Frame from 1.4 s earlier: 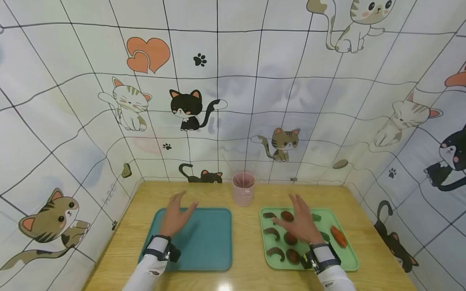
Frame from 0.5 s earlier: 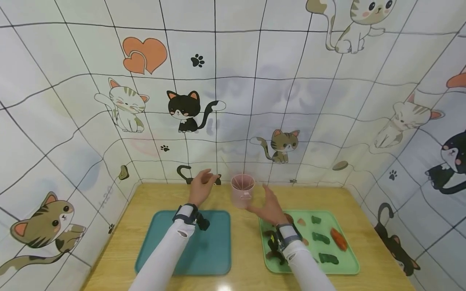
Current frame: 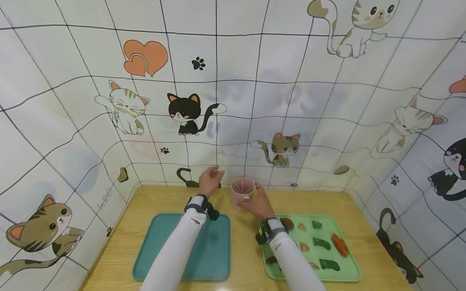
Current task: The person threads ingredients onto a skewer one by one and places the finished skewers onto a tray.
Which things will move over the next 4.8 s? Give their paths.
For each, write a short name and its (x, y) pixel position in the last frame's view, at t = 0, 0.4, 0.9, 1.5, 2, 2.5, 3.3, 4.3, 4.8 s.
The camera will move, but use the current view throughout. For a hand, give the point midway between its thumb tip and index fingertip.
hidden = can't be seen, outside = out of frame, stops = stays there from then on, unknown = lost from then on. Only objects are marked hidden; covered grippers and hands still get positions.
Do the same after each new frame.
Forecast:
thin wooden skewer: hidden (231, 177) (232, 177) (231, 176) (227, 172) (218, 166) (226, 185) (239, 224) (251, 217)
left hand: (223, 169) (228, 166) (227, 166) (224, 162) (220, 157) (210, 149) (228, 173) (245, 208) (242, 222)
right hand: (248, 192) (245, 190) (246, 191) (246, 191) (246, 191) (246, 191) (256, 202) (241, 237) (251, 223)

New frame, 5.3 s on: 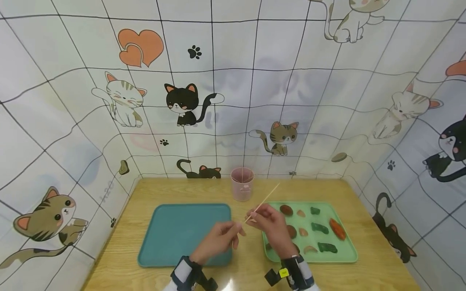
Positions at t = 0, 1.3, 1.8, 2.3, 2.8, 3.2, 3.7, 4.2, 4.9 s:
thin wooden skewer: (257, 208) (238, 214) (233, 213) (231, 214) (231, 216) (233, 216) (237, 217) (244, 223) (245, 227)
curved dark red tentacle piece: (268, 210) (268, 210) (268, 210) (267, 209) (267, 208) (269, 205) (270, 197) (271, 197) (268, 201)
left hand: (246, 231) (227, 237) (221, 240) (219, 242) (219, 244) (221, 243) (224, 245) (228, 252) (229, 255)
right hand: (255, 214) (261, 208) (274, 203) (273, 210) (272, 210) (272, 207) (274, 197) (274, 197) (272, 201)

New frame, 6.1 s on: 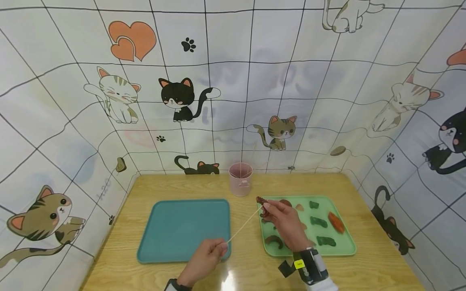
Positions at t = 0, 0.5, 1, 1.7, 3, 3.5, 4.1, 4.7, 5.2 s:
curved dark red tentacle piece: (263, 203) (261, 205) (259, 206) (258, 209) (249, 217) (249, 218) (250, 218) (249, 219) (236, 231)
right hand: (267, 204) (265, 207) (263, 209) (262, 211) (251, 220) (251, 220) (252, 221) (252, 221) (237, 233)

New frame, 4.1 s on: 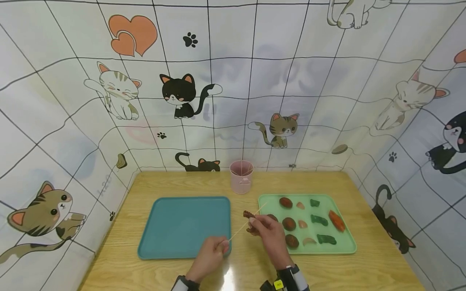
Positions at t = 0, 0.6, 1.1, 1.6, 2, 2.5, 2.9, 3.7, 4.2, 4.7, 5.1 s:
thin wooden skewer: (243, 226) (244, 226) (244, 220) (245, 218) (245, 216) (239, 215) (235, 215) (235, 216) stops
curved dark red tentacle piece: (250, 216) (250, 217) (237, 229) (237, 227) (236, 227) (231, 228) (227, 227) (225, 231) stops
curved dark red tentacle piece: hidden hidden (270, 218) (270, 218) (270, 218) (270, 218) (270, 218) (270, 217) (270, 216) (273, 205) (274, 198)
left hand: (229, 249) (229, 249) (233, 243) (234, 240) (232, 239) (226, 239) (223, 240) (220, 242) stops
right hand: (253, 219) (253, 219) (237, 231) (239, 229) (238, 230) (256, 213) (269, 209) (273, 219) (272, 218) (273, 208) (274, 200)

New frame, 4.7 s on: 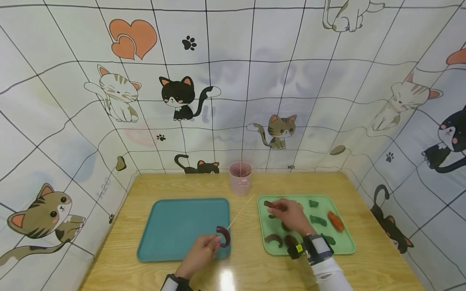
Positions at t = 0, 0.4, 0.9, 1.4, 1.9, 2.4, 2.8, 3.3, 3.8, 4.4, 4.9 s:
thin wooden skewer: (235, 220) (236, 220) (241, 224) (243, 225) (243, 225) (243, 227) stops
curved dark red tentacle piece: (226, 234) (226, 234) (230, 237) (232, 238) (232, 238) (232, 240) stops
curved dark red tentacle piece: (272, 205) (272, 198) (271, 197) (267, 199) (263, 201) (262, 204) (261, 205) (262, 206) (260, 208) stops
left hand: (221, 246) (221, 246) (225, 249) (226, 251) stops
right hand: (272, 209) (273, 201) (273, 197) (270, 201) (265, 204) (263, 206) (263, 209) (263, 210) (262, 212) stops

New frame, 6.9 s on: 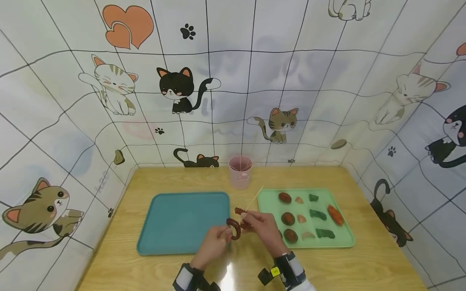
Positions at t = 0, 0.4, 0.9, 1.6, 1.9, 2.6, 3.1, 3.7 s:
thin wooden skewer: (245, 211) (244, 211) (238, 208) (231, 210) (231, 211) (231, 212) (233, 213) (243, 218)
curved dark red tentacle piece: (236, 226) (233, 225) (227, 222) (221, 223) (220, 223) (220, 225) (222, 227) (230, 233)
curved dark red tentacle piece: (242, 213) (240, 213) (235, 212) (229, 212) (228, 213) (229, 216) (231, 216) (240, 223)
curved dark red tentacle piece: (280, 234) (280, 234) (280, 234) (272, 232) (271, 232) (270, 224) (271, 210) (273, 198)
left hand: (232, 236) (230, 236) (223, 233) (217, 233) (217, 234) (217, 235) (218, 238) (224, 244)
right hand: (244, 215) (244, 216) (262, 207) (273, 231) (273, 234) (271, 222) (271, 208) (275, 192)

